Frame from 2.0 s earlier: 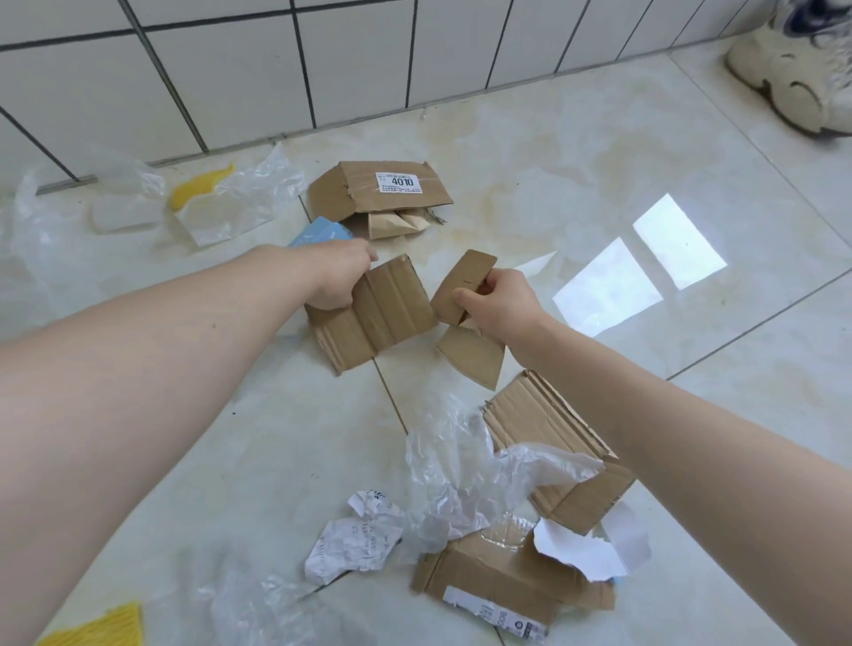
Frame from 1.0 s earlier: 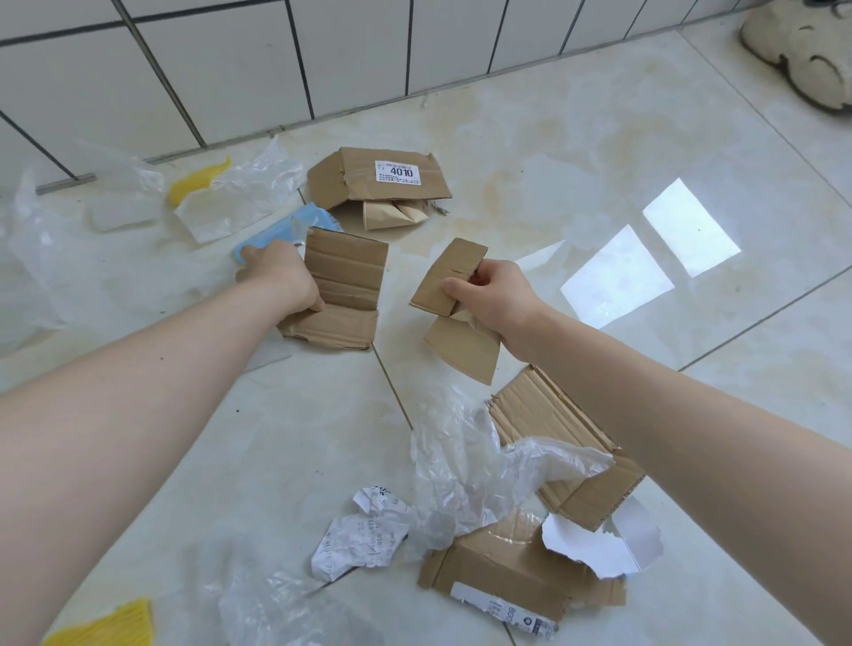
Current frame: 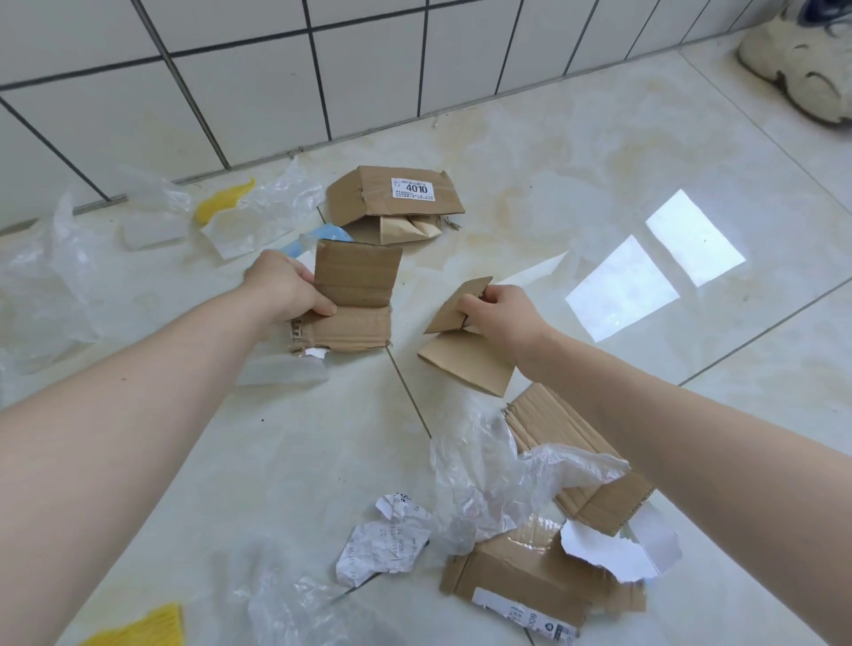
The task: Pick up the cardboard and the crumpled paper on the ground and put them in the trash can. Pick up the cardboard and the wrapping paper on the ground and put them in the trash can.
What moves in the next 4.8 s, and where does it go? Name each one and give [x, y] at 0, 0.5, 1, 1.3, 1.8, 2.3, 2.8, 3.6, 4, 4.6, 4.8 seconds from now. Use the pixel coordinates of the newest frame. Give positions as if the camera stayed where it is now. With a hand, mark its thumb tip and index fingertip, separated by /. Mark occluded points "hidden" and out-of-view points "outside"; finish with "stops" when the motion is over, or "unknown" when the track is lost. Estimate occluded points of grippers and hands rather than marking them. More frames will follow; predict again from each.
creased cardboard piece with white label: [350, 297] [189, 325] outside hidden hidden hidden hidden hidden hidden hidden hidden
torn smooth brown paperboard: [466, 340] [349, 383] outside hidden hidden hidden hidden hidden hidden hidden hidden
square corrugated cardboard with flap: [579, 453] [579, 453] [579, 453] [579, 453] [579, 453] [579, 453] [579, 453] [579, 453] [580, 421] [507, 403] [509, 408]
long taped cardboard piece: [539, 581] [539, 581] [539, 581] [539, 581] [539, 581] [539, 581] [539, 581] [539, 581] [557, 575] [464, 570] [446, 572]
left hand: [336, 314]/[318, 294] [182, 359]/[184, 325] outside unknown
right hand: [465, 304]/[463, 311] [354, 322]/[355, 327] outside unknown

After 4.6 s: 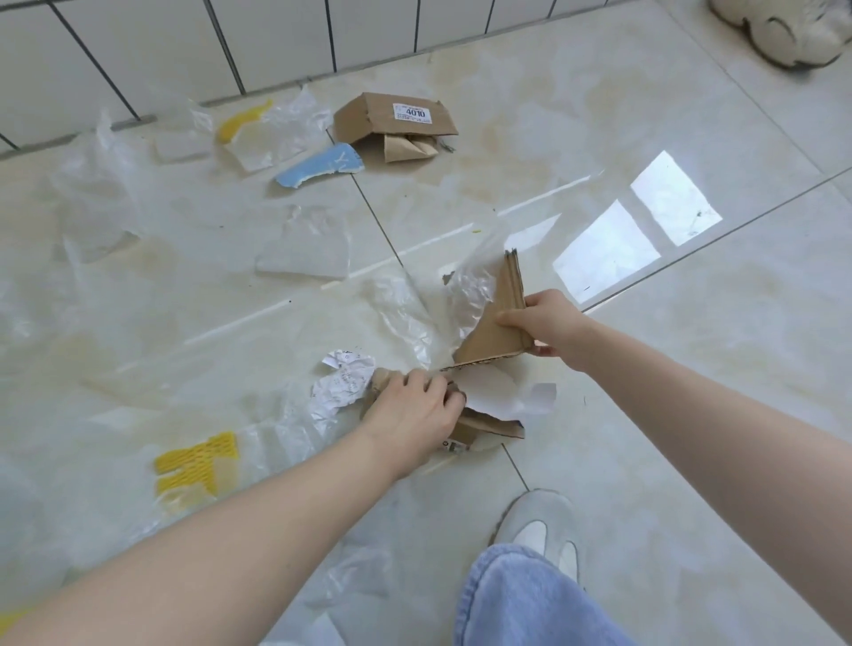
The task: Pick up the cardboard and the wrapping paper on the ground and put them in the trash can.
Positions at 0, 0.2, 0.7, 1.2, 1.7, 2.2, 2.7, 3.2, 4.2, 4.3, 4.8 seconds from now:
square corrugated cardboard with flap: [495, 317] [494, 322] [525, 322] [542, 385] [525, 407] [521, 388] [492, 352] [348, 514] [358, 452] [380, 451] [398, 427]
long taped cardboard piece: [459, 418] [446, 419] [413, 400] [371, 406] [419, 457] [431, 445] [358, 438] [209, 606] [265, 589] [279, 569] [296, 534]
torn white and blue printed wrapper: [499, 390] [499, 390] [499, 390] [499, 390] [461, 424] [463, 413] [401, 391] [190, 555] [188, 580] [197, 566] [220, 520]
left hand: [424, 426]/[442, 390] [402, 428]/[431, 390] [381, 400]/[411, 387] [387, 382]/[361, 390] [438, 462]/[436, 433] [444, 448]/[425, 444] [381, 437]/[387, 386] [214, 617]/[223, 581] [236, 619]/[246, 597] [251, 604]/[266, 581] [282, 568]/[287, 539]
right hand: [496, 316]/[503, 320] [503, 330]/[509, 336] [541, 347]/[547, 355] [565, 404]/[564, 406] [544, 416]/[549, 413] [543, 393]/[551, 393] [512, 368]/[516, 355] [364, 515]/[362, 503] [382, 462]/[379, 446] [401, 469]/[395, 465] [416, 451]/[408, 433]

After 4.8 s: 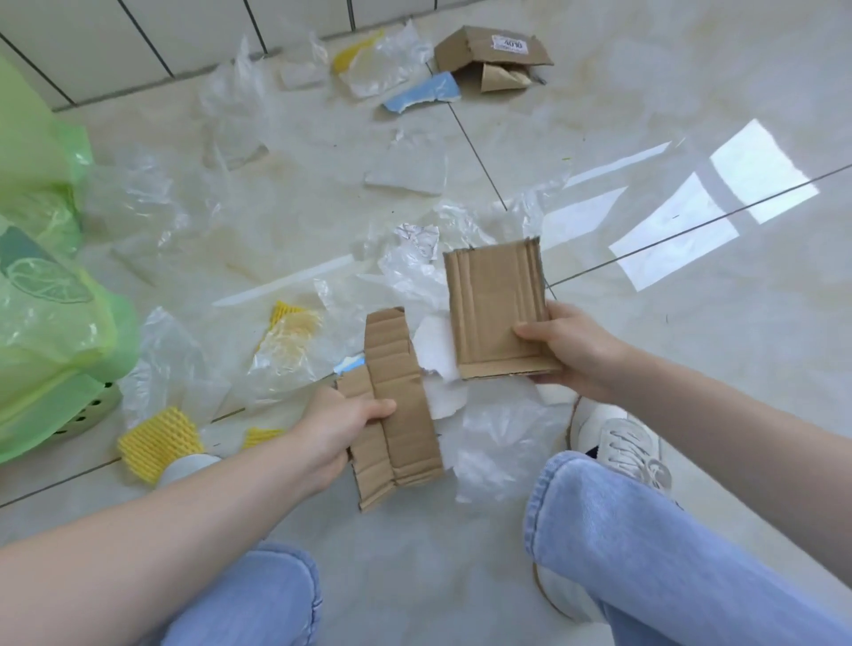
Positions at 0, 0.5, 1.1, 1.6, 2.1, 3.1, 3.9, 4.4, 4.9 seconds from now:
square corrugated cardboard with flap: [498, 309] [485, 285] [459, 422] [417, 470] [420, 470] [411, 484] [406, 356] [240, 173] outside
long taped cardboard piece: [391, 410] [340, 403] [288, 390] [281, 390] [309, 407] [350, 442] [221, 350] outside outside
torn white and blue printed wrapper: [350, 364] [302, 352] [262, 335] [258, 336] [302, 348] [356, 388] [181, 275] outside outside
white paper scrap: [435, 346] [435, 346] [435, 346] [435, 346] [435, 346] [435, 346] [394, 435] [168, 298] outside
left hand: [396, 412]/[396, 396] [344, 405]/[333, 381] [290, 384]/[278, 350] [283, 384]/[269, 358] [317, 398]/[288, 349] [363, 434]/[343, 408] [231, 335]/[222, 307] outside outside
right hand: [515, 329]/[505, 318] [500, 304]/[489, 292] [473, 408]/[468, 408] [446, 437]/[432, 431] [436, 430]/[417, 414] [436, 457]/[424, 448] [420, 338]/[432, 333] [238, 184]/[226, 161] outside

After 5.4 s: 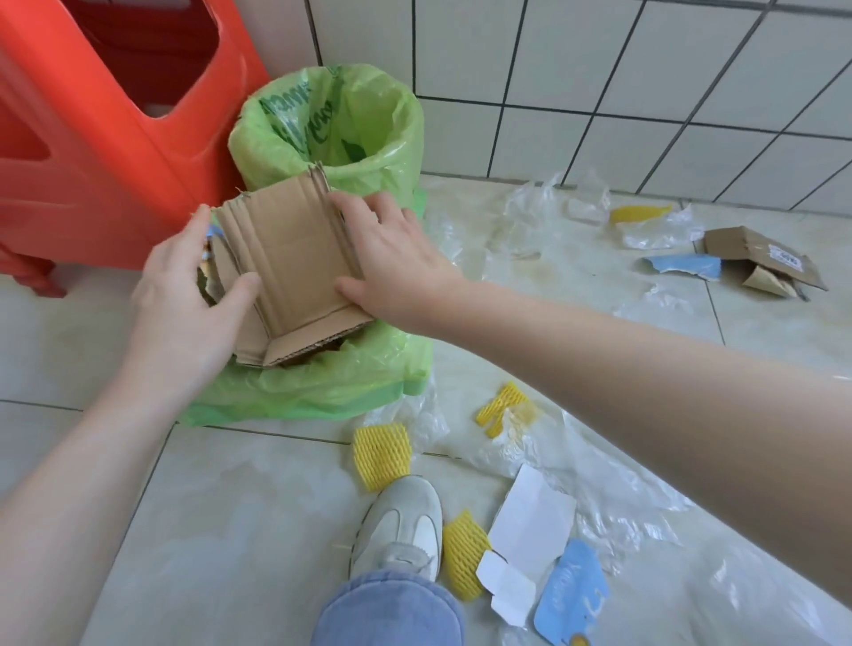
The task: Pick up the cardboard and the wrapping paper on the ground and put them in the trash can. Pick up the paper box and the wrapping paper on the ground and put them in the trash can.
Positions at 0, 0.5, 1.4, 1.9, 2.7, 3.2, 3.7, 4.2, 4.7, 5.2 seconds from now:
square corrugated cardboard with flap: [296, 264] [310, 289] [302, 273] [302, 273] [302, 273] [302, 273] [302, 273] [302, 273] hidden hidden
long taped cardboard piece: [237, 313] [249, 280] [253, 300] [253, 300] hidden hidden hidden hidden hidden hidden
torn white and blue printed wrapper: [209, 246] [243, 251] [236, 257] [236, 257] hidden hidden hidden hidden hidden hidden
white flattened carton piece: [524, 543] [524, 543] [524, 543] [535, 547] [541, 504] [545, 512] [499, 471] [503, 479] [581, 392] [673, 287]
blue carton scrap with orange spot: [571, 594] [571, 594] [571, 594] [571, 594] [606, 578] outside outside [588, 520] [703, 371] [761, 291]
left hand: [250, 272]/[204, 207] [310, 316]/[276, 275] [473, 301]/[482, 277] [535, 527]/[530, 474] [526, 505]/[534, 424] [544, 510]/[542, 502] [494, 466]/[498, 452] [514, 478]/[513, 466] [581, 389]/[576, 389] [680, 277]/[662, 279]
right hand: [340, 276]/[336, 196] [314, 307]/[331, 257] [521, 347]/[508, 322] [618, 626]/[608, 588] [616, 595]/[623, 539] [599, 641]/[567, 619] outside/[566, 645] [620, 534]/[604, 511] [715, 395]/[713, 374] [768, 311]/[770, 287]

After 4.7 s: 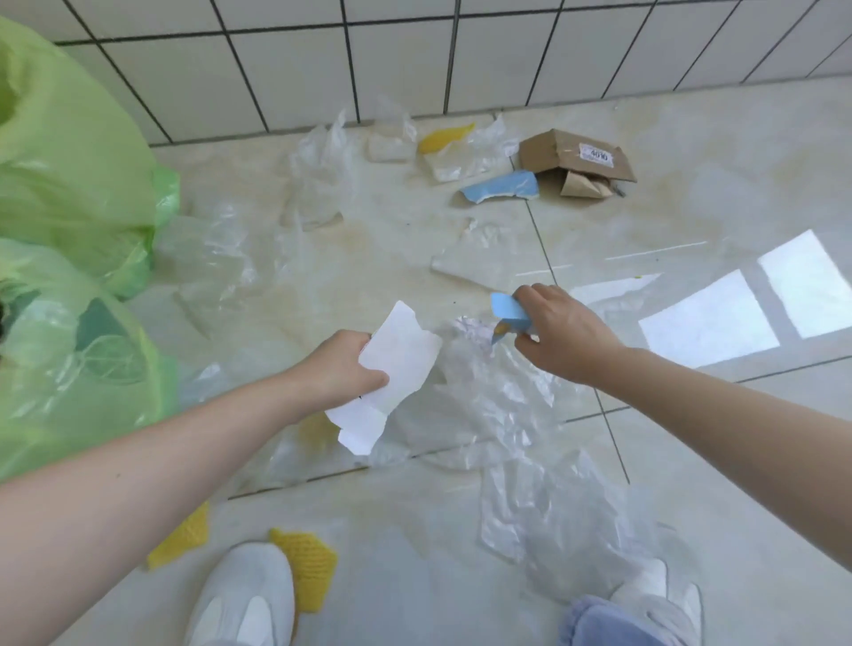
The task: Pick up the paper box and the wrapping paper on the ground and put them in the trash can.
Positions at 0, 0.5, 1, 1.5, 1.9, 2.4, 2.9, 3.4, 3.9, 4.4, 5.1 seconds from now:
white flattened carton piece: [386, 376] [478, 216] [507, 220] [498, 251] [493, 253] [549, 176] [549, 193] [491, 219] [463, 224] [296, 270] [286, 402]
blue carton scrap with orange spot: [509, 313] [568, 201] [579, 200] [566, 221] [559, 228] [600, 158] [587, 205] [568, 223] [534, 232] [530, 278] [471, 329]
blue wrapping paper strip: [502, 188] [502, 188] [515, 198] [501, 223] [484, 215] [472, 230] [459, 245] [445, 261] hidden hidden hidden
brown paper box labeled 4010: [576, 155] [576, 155] [593, 167] [584, 164] [585, 169] [577, 180] [568, 218] [536, 232] [500, 232] [490, 285] [450, 327]
crushed brown paper cup: [586, 187] [586, 187] [586, 187] [586, 187] [586, 187] [586, 187] [551, 214] [516, 241] [455, 254] [365, 274] [344, 403]
left hand: [382, 374]/[382, 373] [478, 209]/[466, 215] [504, 213]/[492, 200] [490, 238]/[482, 224] [491, 251]/[471, 247] [543, 180]/[538, 181] [542, 193]/[535, 193] [484, 217]/[480, 216] [459, 220]/[456, 216] [296, 256]/[294, 248] [291, 383]/[291, 374]
right hand: [526, 334]/[524, 311] [578, 221]/[580, 194] [590, 222]/[587, 189] [576, 238]/[561, 204] [570, 245]/[567, 230] [589, 177]/[613, 151] [566, 213]/[573, 215] [548, 231]/[548, 231] [514, 237]/[503, 240] [511, 294]/[503, 286] [456, 336]/[456, 332]

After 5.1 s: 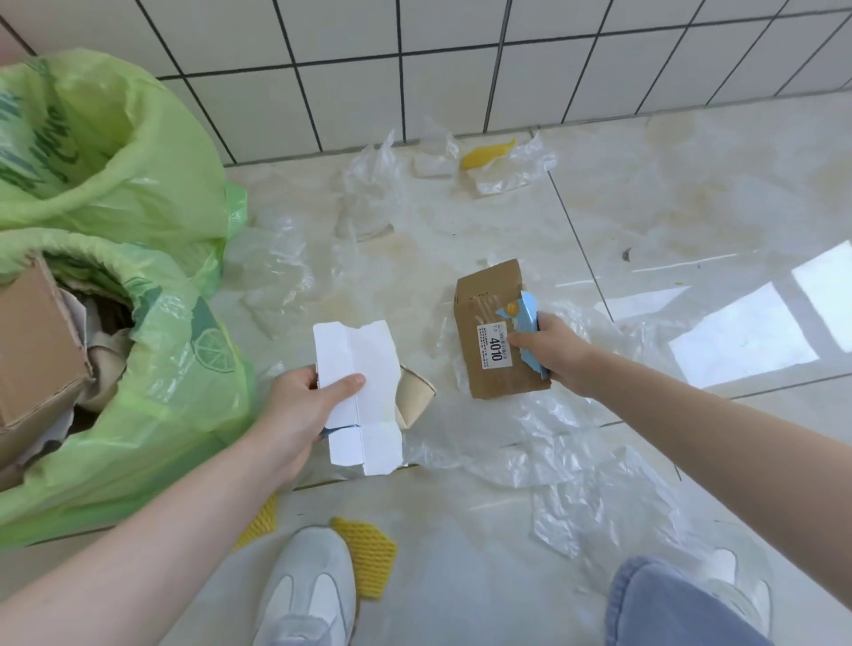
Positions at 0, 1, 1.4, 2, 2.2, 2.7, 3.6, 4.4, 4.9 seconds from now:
white flattened carton piece: [361, 394] [353, 366] [327, 329] [57, 243] outside outside outside outside outside
blue carton scrap with orange spot: [524, 330] [563, 304] [579, 241] [388, 178] [259, 156] outside [51, 277] outside outside
blue wrapping paper strip: hidden [322, 402] hidden hidden hidden outside outside outside outside
brown paper box labeled 4010: [499, 330] [528, 322] [541, 263] [349, 223] [238, 208] [23, 340] [52, 341] outside outside
crushed brown paper cup: [414, 396] [404, 368] [378, 321] [56, 205] outside outside hidden hidden hidden
left hand: [361, 378]/[359, 371] [355, 351]/[351, 344] [327, 310]/[327, 302] [56, 225]/[56, 208] outside outside outside outside outside
right hand: [509, 338]/[507, 334] [542, 308]/[530, 308] [555, 249]/[548, 240] [360, 197]/[351, 197] [231, 186]/[231, 182] outside outside/[64, 249] outside outside

